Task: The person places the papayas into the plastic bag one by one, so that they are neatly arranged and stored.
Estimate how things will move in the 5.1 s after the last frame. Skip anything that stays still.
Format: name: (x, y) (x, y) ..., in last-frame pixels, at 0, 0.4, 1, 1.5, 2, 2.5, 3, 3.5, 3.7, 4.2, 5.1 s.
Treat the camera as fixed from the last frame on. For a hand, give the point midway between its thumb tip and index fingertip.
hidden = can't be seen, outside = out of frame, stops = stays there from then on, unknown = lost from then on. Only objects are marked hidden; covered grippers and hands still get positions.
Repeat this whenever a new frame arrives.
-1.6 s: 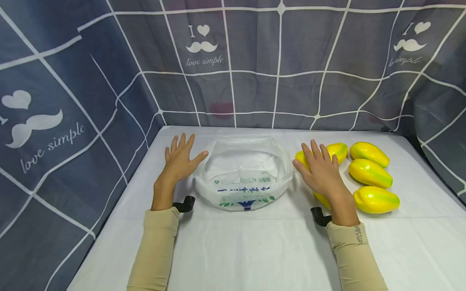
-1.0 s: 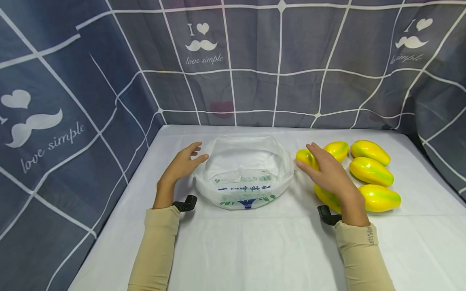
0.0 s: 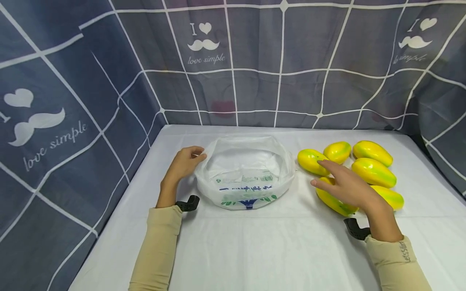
yellow papaya: (333, 198) (335, 196) (332, 195) (328, 191) (326, 192) (326, 192) (325, 191) (324, 183) (323, 180) (316, 172) (276, 158)
right hand: (317, 172) (320, 182) (322, 188) (322, 182) (320, 186) (323, 188) (322, 187) (324, 180) (324, 178) (317, 172) (276, 157)

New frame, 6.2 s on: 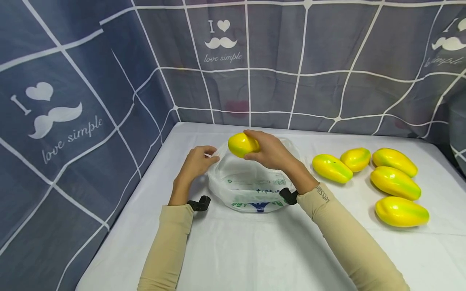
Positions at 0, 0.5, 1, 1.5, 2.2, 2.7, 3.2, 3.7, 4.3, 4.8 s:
yellow papaya: (245, 145) (241, 148) (240, 150) (239, 154) stops
right hand: (243, 144) (241, 149) (239, 149) (239, 152) (239, 154) (238, 152) (239, 151) (252, 149) (283, 148) (315, 152)

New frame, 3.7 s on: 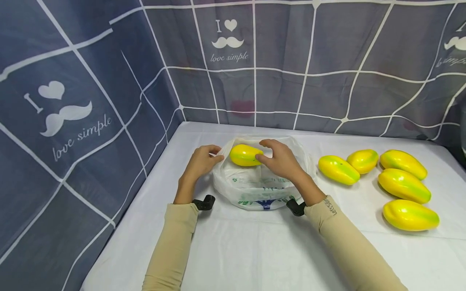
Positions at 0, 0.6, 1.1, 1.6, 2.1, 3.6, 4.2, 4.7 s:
right hand: (257, 149) (289, 148) (322, 153) (335, 160) (335, 160) (337, 165) stops

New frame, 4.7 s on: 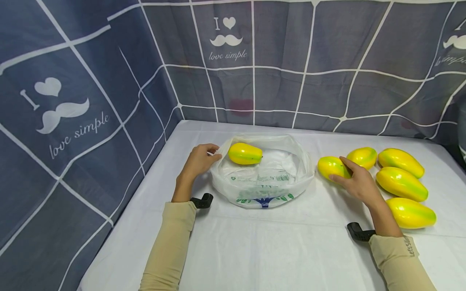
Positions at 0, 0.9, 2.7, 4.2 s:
yellow papaya: (335, 170) (337, 170) (306, 164) (267, 167)
right hand: (337, 166) (340, 165) (308, 160) (266, 165)

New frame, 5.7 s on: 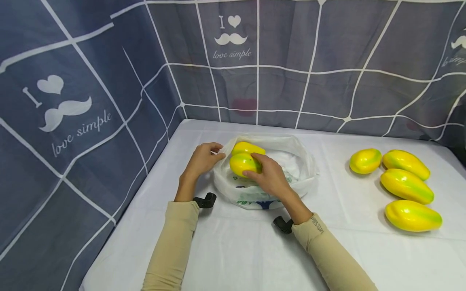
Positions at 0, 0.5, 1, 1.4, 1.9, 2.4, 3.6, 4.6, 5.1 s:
right hand: (246, 164) (244, 165) (243, 166) (243, 167) (244, 168) (245, 168) (282, 171) (347, 188) (373, 199)

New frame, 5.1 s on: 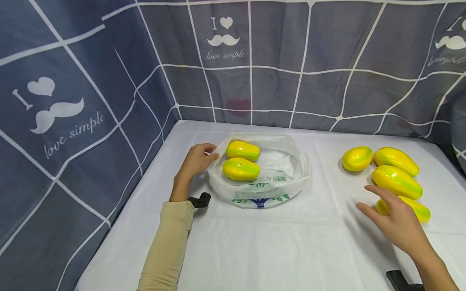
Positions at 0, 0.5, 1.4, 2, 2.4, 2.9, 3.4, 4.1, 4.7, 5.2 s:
yellow papaya: (407, 209) (407, 209) (403, 210) (401, 211) (400, 212) (403, 209) (396, 202) (359, 188) (332, 180) (306, 172)
right hand: (364, 196) (388, 203) (402, 207) (400, 208) (402, 206) (409, 202) (401, 199) (360, 186) (333, 179) (308, 171)

